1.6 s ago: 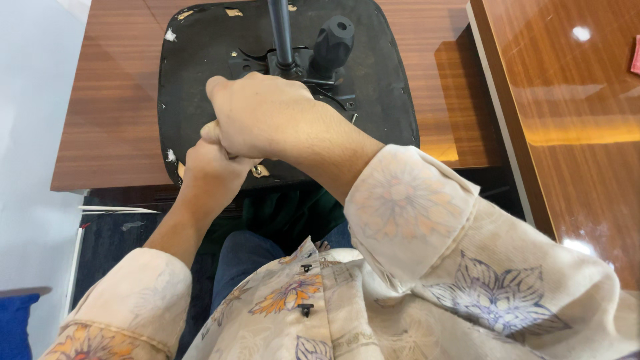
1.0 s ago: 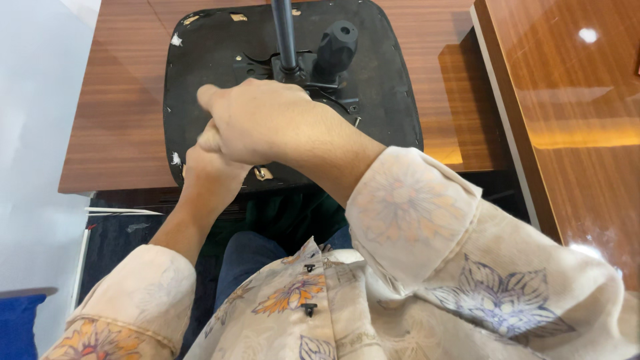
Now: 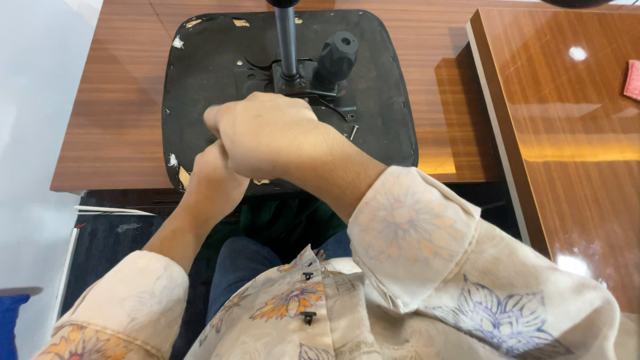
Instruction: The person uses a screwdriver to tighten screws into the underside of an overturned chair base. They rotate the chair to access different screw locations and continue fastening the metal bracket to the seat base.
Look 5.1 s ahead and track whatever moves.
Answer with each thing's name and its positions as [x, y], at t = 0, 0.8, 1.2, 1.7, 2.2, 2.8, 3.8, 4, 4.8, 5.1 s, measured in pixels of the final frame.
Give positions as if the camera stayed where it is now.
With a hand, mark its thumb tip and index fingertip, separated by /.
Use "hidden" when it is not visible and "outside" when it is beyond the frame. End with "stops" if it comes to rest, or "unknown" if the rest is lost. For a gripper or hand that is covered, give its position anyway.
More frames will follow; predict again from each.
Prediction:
left hand: [256, 152]/[255, 146] [262, 148]/[250, 127] [259, 156]/[258, 150] [260, 155]/[256, 144] [265, 153]/[256, 140] [267, 141]/[259, 123] [275, 144]/[264, 139] [269, 146]/[258, 125] [254, 153]/[252, 148] [261, 155]/[252, 151]
right hand: [249, 161]/[235, 143] [224, 142]/[236, 120] [240, 157]/[237, 154] [242, 149]/[227, 127] [230, 143]/[233, 120] [251, 136]/[242, 105] [233, 128]/[249, 119] [243, 137]/[239, 109] [233, 153]/[219, 132] [204, 145]/[233, 119]

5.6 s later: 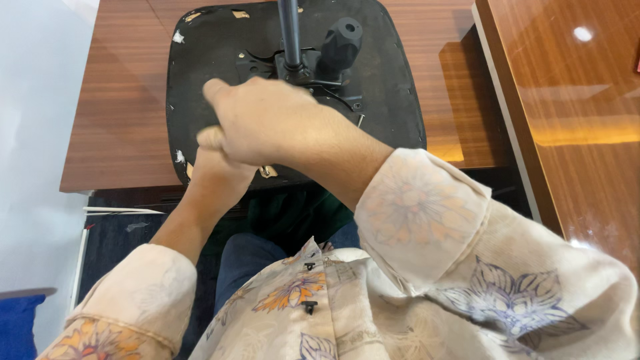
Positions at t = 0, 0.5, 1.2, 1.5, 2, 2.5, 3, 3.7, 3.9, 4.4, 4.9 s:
left hand: [265, 145]/[261, 146] [258, 142]/[251, 131] [265, 145]/[253, 133] [261, 146]/[254, 125] [270, 153]/[254, 139] [258, 143]/[251, 136] [260, 145]/[248, 131] [264, 149]/[247, 135] [261, 144]/[253, 123] [256, 150]/[244, 131] [256, 143]/[245, 134]
right hand: [210, 140]/[231, 111] [234, 139]/[222, 104] [232, 140]/[234, 108] [246, 137]/[233, 114] [225, 131]/[244, 108] [205, 128]/[232, 100] [222, 142]/[217, 119] [205, 127]/[229, 104] [237, 136]/[223, 111] [234, 135]/[214, 108] [206, 136]/[221, 110]

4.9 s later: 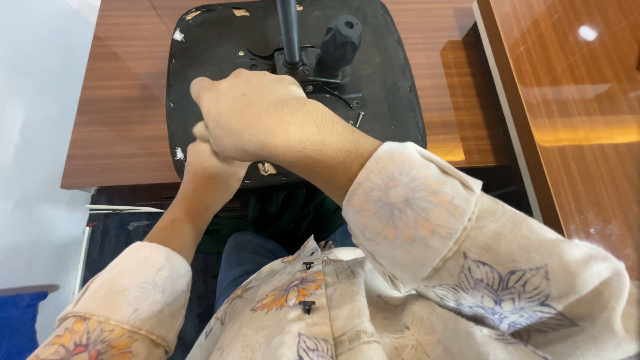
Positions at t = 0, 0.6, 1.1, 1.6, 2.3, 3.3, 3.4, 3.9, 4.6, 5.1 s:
black-handled screwdriver: hidden hidden hidden hidden hidden [256, 101] [263, 96] [293, 109] [338, 126] [346, 129]
silver screw: [265, 168] [266, 164] [265, 164] [261, 171] [263, 172] [253, 163] [252, 161] [264, 163] [294, 154] [306, 146]
left hand: [256, 141]/[244, 132] [253, 135]/[250, 130] [249, 137]/[245, 126] [258, 140]/[234, 114] [252, 141]/[239, 122] [252, 169]/[233, 137] [249, 168]/[238, 137] [247, 164]/[245, 161] [273, 157]/[274, 153] [280, 152]/[282, 149]
right hand: [204, 135]/[220, 109] [210, 134]/[222, 100] [236, 135]/[223, 116] [230, 138]/[216, 122] [219, 141]/[214, 138] [272, 99]/[249, 87] [285, 88]/[264, 74] [314, 112]/[309, 89] [368, 126]/[368, 112] [376, 125]/[375, 118]

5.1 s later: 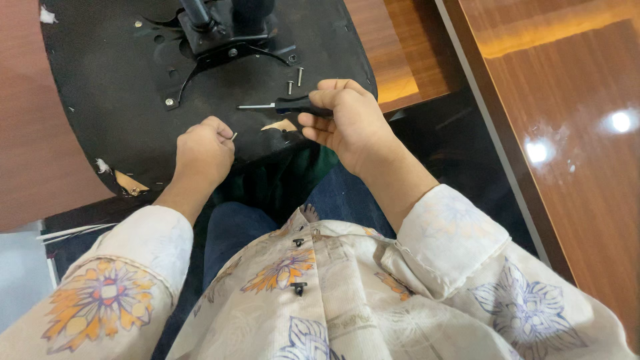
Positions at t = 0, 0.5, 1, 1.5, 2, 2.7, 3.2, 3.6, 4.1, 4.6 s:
black chair seat with metal bracket and post: [208, 55] [208, 55] [208, 55] [213, 50] [216, 45] [199, 45] [198, 31] [206, 13] [200, 3] [222, 3]
black-handled screwdriver: [287, 105] [293, 97] [322, 64] [351, 91] [370, 104] [364, 75] [345, 63] [307, 85] [325, 33] [345, 86]
silver screw: [234, 136] [241, 134] [294, 87] [294, 87] [294, 87] [294, 87] [294, 87] [294, 87] hidden hidden
left hand: [225, 141]/[227, 136] [237, 137]/[237, 125] [216, 107]/[210, 93] [149, 168]/[118, 153] [159, 173]/[132, 175] [173, 189]/[150, 187] [155, 166]/[146, 172] [165, 146]/[153, 155] [235, 146]/[192, 162] [156, 111]/[142, 108]
right hand: [318, 95]/[317, 86] [330, 92]/[328, 86] [361, 88]/[356, 90] [340, 118]/[340, 98] [339, 125]/[349, 107] [335, 105]/[343, 87] [322, 100]/[327, 81] [287, 125]/[293, 100] [311, 77]/[313, 51] [321, 118]/[332, 99]

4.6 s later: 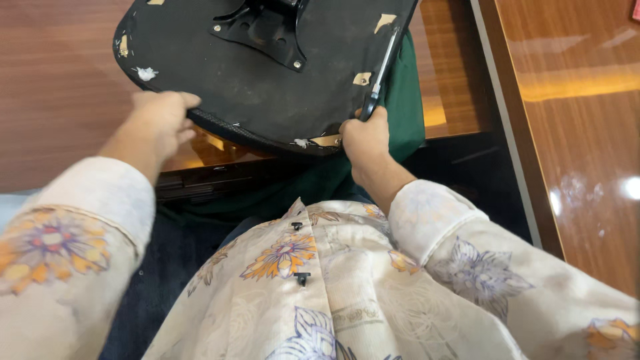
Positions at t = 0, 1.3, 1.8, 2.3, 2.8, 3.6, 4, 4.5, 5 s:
black chair seat with metal bracket and post: [275, 14] [264, 13] [249, 11] [239, 10] [245, 16] [236, 36] [221, 18] stops
black-handled screwdriver: [371, 102] [399, 82] [374, 85] [365, 77] [351, 103] [285, 115] [281, 122] [266, 122] hidden
left hand: [196, 100]/[183, 96] [189, 124]/[172, 125] [195, 139]/[157, 143] [204, 146]/[169, 153] [194, 138]/[192, 139] [221, 142]/[201, 117] [230, 139]/[237, 130] [241, 136]/[246, 125] [252, 140]/[251, 137]
right hand: [345, 128]/[357, 112] [378, 110]/[395, 98] [360, 110]/[383, 87] [349, 110]/[376, 70] [333, 128]/[362, 109] [294, 139]/[301, 113] [275, 131]/[284, 107] [261, 132]/[264, 111] [232, 138]/[229, 104]

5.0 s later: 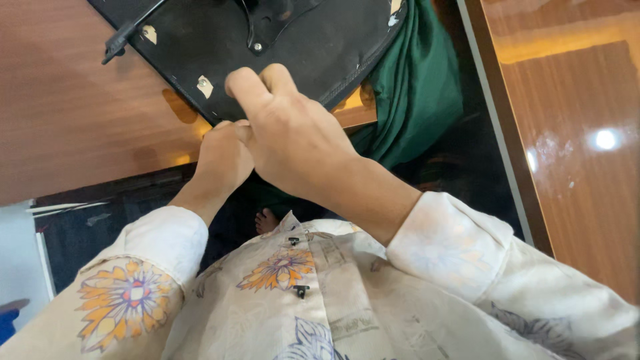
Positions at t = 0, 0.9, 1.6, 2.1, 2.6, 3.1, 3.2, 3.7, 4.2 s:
left hand: [255, 135]/[254, 133] [272, 137]/[266, 129] [270, 137]/[268, 136] [269, 136]/[266, 135] [273, 135]/[268, 137] [268, 134]/[259, 126] [265, 135]/[259, 133] [278, 128]/[269, 119] [257, 148]/[247, 145]
right hand: [244, 134]/[241, 98] [249, 123]/[237, 101] [249, 131]/[240, 100] [254, 130]/[242, 103] [260, 126]/[240, 104] [238, 121]/[249, 94] [250, 122]/[247, 96] [217, 121]/[242, 101] [215, 138]/[234, 117]

